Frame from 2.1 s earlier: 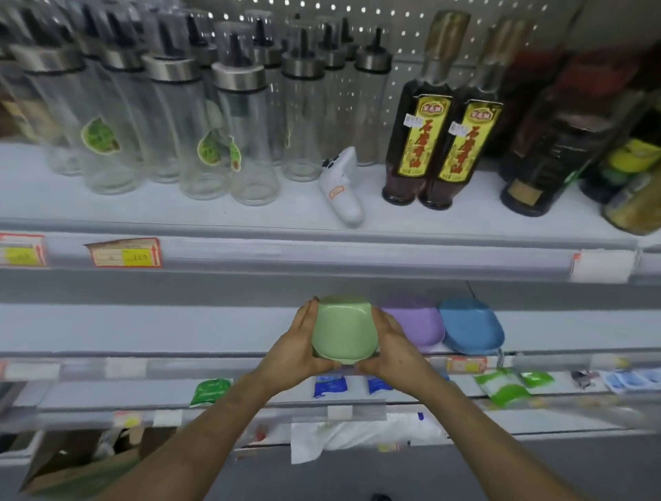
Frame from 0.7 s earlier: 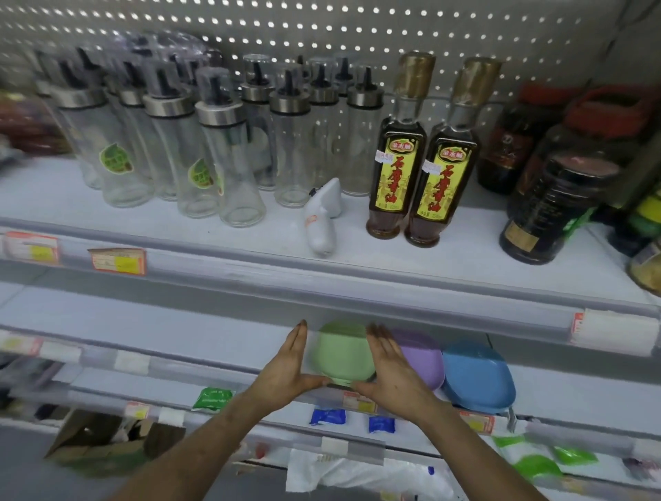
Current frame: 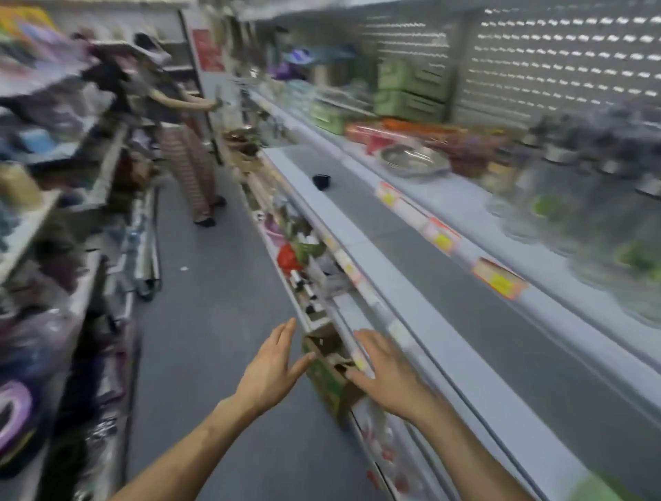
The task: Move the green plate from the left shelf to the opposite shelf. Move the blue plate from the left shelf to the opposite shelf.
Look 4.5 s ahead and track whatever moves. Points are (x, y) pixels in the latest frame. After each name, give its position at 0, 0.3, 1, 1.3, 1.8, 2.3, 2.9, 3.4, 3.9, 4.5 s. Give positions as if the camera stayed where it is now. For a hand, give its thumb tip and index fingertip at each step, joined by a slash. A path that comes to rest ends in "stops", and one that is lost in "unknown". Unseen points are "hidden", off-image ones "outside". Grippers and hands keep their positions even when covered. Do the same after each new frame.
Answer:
stack of periwinkle blue plates: hidden hidden hidden hidden hidden hidden outside (80, 226) (394, 277) (530, 388)
left hand: (306, 347)/(285, 312) (112, 304)/(86, 283) outside unknown
right hand: (341, 364)/(349, 325) (167, 309)/(173, 273) outside outside unknown

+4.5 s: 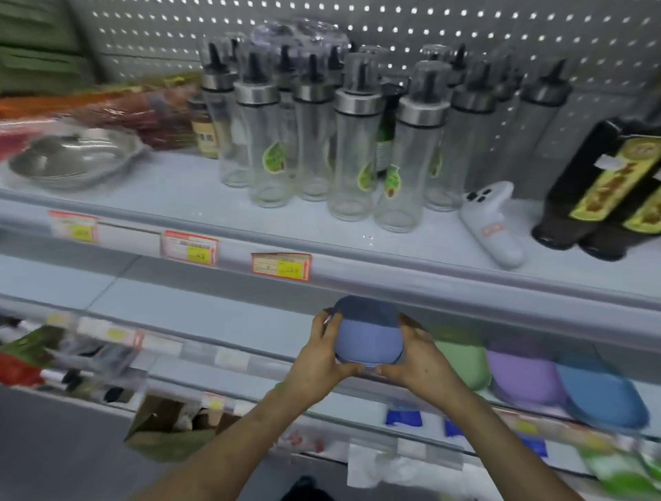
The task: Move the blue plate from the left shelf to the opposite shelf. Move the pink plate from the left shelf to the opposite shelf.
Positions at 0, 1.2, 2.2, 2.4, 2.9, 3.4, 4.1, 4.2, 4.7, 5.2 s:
stack of periwinkle blue plates: (367, 331) (389, 340) (385, 346) stops
left hand: (369, 365)/(345, 308) (386, 364)/(367, 317) (180, 437)/(139, 388) outside unknown
right hand: (365, 364)/(374, 324) (390, 364)/(417, 324) (214, 414)/(236, 357) outside unknown

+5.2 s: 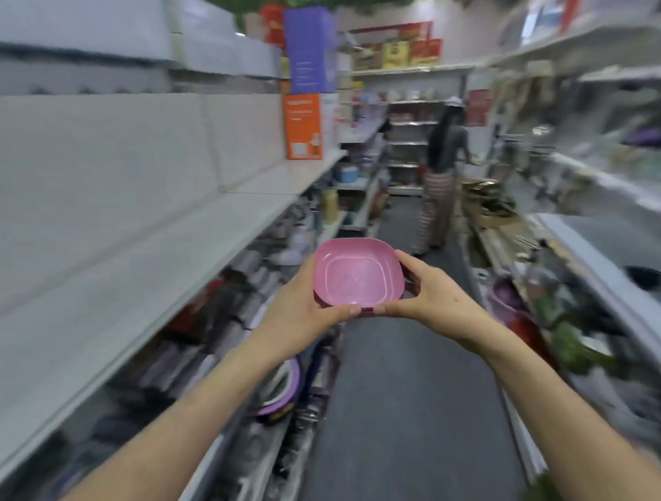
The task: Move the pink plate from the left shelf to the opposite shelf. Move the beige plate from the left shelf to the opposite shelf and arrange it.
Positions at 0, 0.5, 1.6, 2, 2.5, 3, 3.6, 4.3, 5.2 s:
stack of pink plates: (357, 275) outside outside outside outside outside stops
left hand: (362, 311)/(344, 254) outside outside outside outside outside (444, 306)/(404, 255) unknown
right hand: (371, 313)/(374, 251) outside outside outside unknown

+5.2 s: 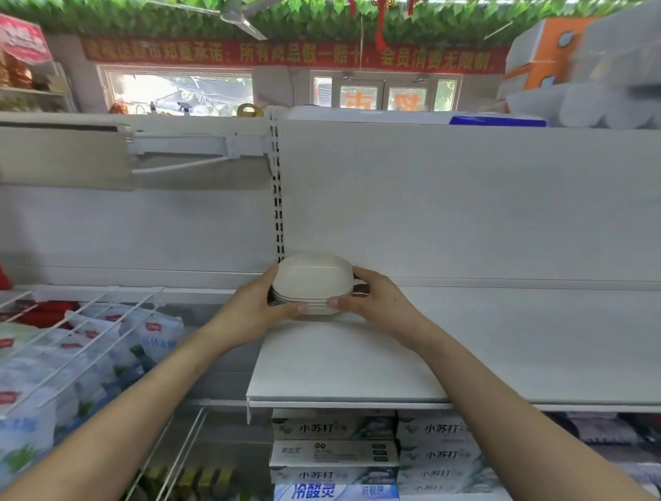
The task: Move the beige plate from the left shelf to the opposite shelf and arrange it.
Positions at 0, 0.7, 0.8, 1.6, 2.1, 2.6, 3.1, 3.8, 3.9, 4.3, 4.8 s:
stack of beige plates: (313, 283) outside outside hidden hidden hidden hidden hidden hidden hidden hidden
left hand: (308, 309)/(300, 266) outside outside unknown
right hand: (330, 300)/(332, 271) outside outside unknown

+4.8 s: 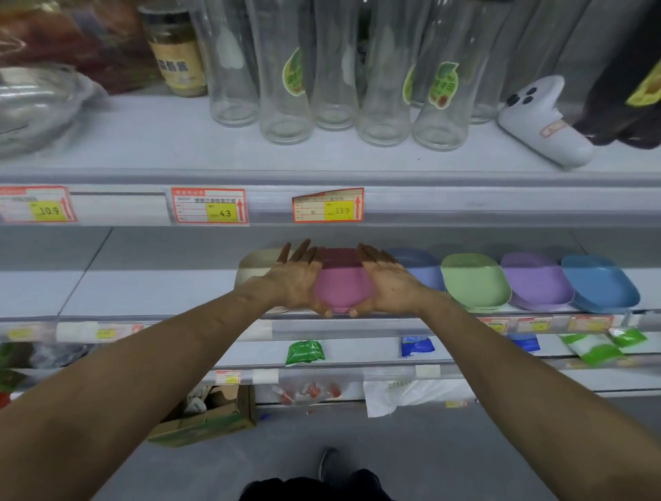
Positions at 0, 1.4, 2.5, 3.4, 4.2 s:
left hand: (334, 314)/(327, 250) (461, 313)/(447, 249) (490, 319)/(461, 257) (584, 306)/(549, 243) (558, 311)/(530, 246)
right hand: (348, 315)/(354, 247) (483, 317)/(483, 248) (548, 326)/(556, 255) (647, 320)/(609, 271) (623, 316)/(599, 250)

